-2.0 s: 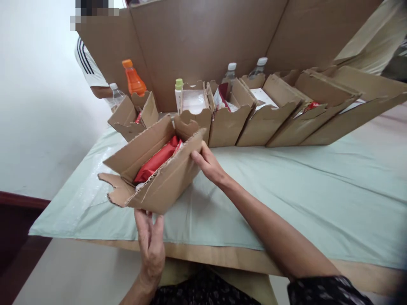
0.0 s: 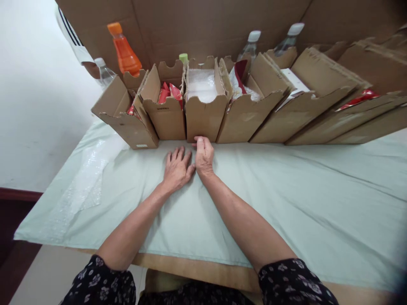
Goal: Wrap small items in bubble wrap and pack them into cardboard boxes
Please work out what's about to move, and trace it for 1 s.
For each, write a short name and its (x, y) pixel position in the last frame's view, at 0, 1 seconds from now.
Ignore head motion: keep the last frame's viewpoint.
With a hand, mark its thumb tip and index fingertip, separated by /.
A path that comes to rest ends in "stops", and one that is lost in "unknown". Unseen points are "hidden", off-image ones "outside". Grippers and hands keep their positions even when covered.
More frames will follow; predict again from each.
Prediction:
cardboard box with red and white snack packets: (126, 113) (96, 117)
left hand: (192, 164)/(190, 152) (206, 209)/(204, 191)
right hand: (201, 136)/(193, 139) (134, 119)/(135, 121)

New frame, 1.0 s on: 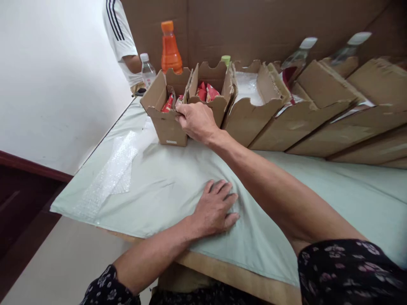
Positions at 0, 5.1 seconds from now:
left hand: (238, 216)/(236, 196) (142, 145)/(143, 138)

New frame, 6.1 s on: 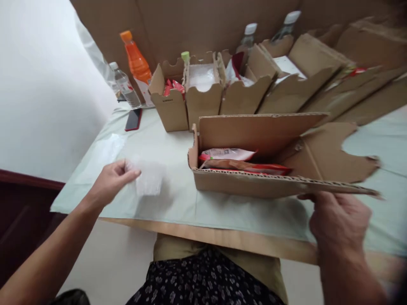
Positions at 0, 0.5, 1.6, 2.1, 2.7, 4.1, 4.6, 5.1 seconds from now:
cardboard box with red and white snack packets: (267, 159) (252, 162) (233, 132) (229, 126) stops
clear bubble wrap piece: (148, 177) (222, 233) (231, 209) (229, 208) (230, 202) (223, 203) (235, 222) (228, 202)
left hand: (140, 172)/(129, 177) (217, 226)/(201, 224) (202, 155)/(197, 143) (191, 191)/(191, 181) (191, 187)/(195, 175) (205, 215)/(204, 202) (194, 199)/(197, 198) (190, 183)/(191, 177)
right hand: (310, 188)/(298, 196) (234, 235)/(227, 224) (248, 154)/(254, 148) (272, 197)/(271, 188) (272, 198)/(272, 195) (259, 217)/(248, 217) (295, 213)/(285, 212) (262, 173)/(258, 170)

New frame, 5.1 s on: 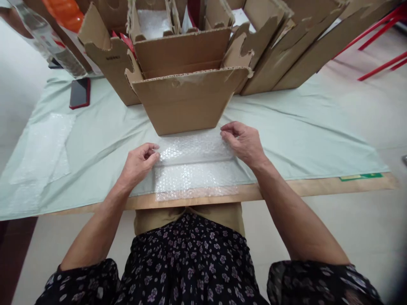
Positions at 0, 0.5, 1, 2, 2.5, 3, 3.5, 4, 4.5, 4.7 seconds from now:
clear bubble wrap piece: (195, 164) (192, 163) (194, 166) (191, 164) (193, 165) (193, 166) (196, 160) (193, 160) (194, 174) (193, 178)
left hand: (158, 153)/(159, 148) (183, 169)/(189, 155) (183, 176)/(177, 154) (174, 201)/(178, 178) (172, 198)/(175, 178) (162, 174)/(164, 177) (163, 164)/(163, 160) (159, 165)/(152, 163) (156, 163)/(154, 162) (167, 147)/(172, 142)
right hand: (223, 133)/(220, 131) (197, 163)/(190, 151) (216, 161)/(221, 144) (228, 190)/(223, 186) (231, 185)/(227, 187) (238, 197)/(237, 165) (228, 160)/(227, 157) (222, 152)/(225, 142) (223, 174)/(221, 164) (214, 204)/(211, 180)

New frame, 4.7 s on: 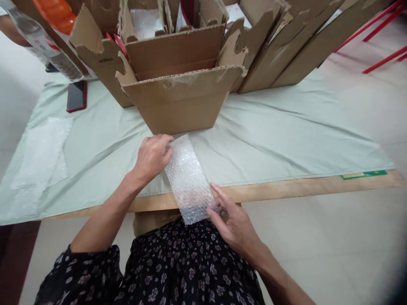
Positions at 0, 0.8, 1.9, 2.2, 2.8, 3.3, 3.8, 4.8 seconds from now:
clear bubble wrap piece: (189, 180) (183, 163) (178, 166) (175, 171) (176, 172) (174, 179) (187, 192) (192, 116)
left hand: (164, 149)/(169, 143) (170, 180)/(181, 165) (170, 187)/(171, 179) (172, 194)/(175, 187) (166, 178)/(167, 174) (170, 183)/(164, 166) (187, 189)/(184, 169) (154, 121)/(164, 111)
right hand: (211, 206)/(208, 182) (209, 188)/(199, 174) (193, 188)/(185, 180) (193, 184)/(186, 182) (187, 187)/(181, 182) (184, 184)/(179, 180) (188, 193)/(186, 186) unknown

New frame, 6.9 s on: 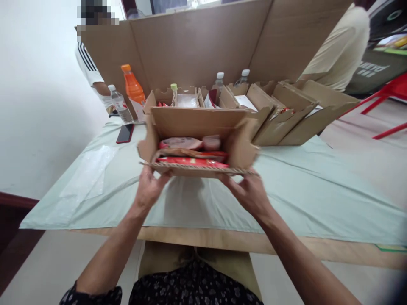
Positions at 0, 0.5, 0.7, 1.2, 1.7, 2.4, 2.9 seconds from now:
cardboard box with red and white snack packets: (197, 144) (147, 156) (138, 142) (137, 142) (133, 130) (136, 120) (137, 119)
left hand: (171, 174)/(162, 163) (130, 166)/(125, 164) (121, 142)/(117, 138) (132, 163)/(136, 155) (136, 157)/(133, 150) (135, 144)/(136, 144) (143, 143)/(136, 138)
right hand: (218, 176)/(221, 177) (171, 195)/(177, 164) (147, 193)/(148, 164) (160, 163)/(160, 155) (157, 168)/(153, 153) (158, 167)/(153, 164) (165, 136)/(157, 126)

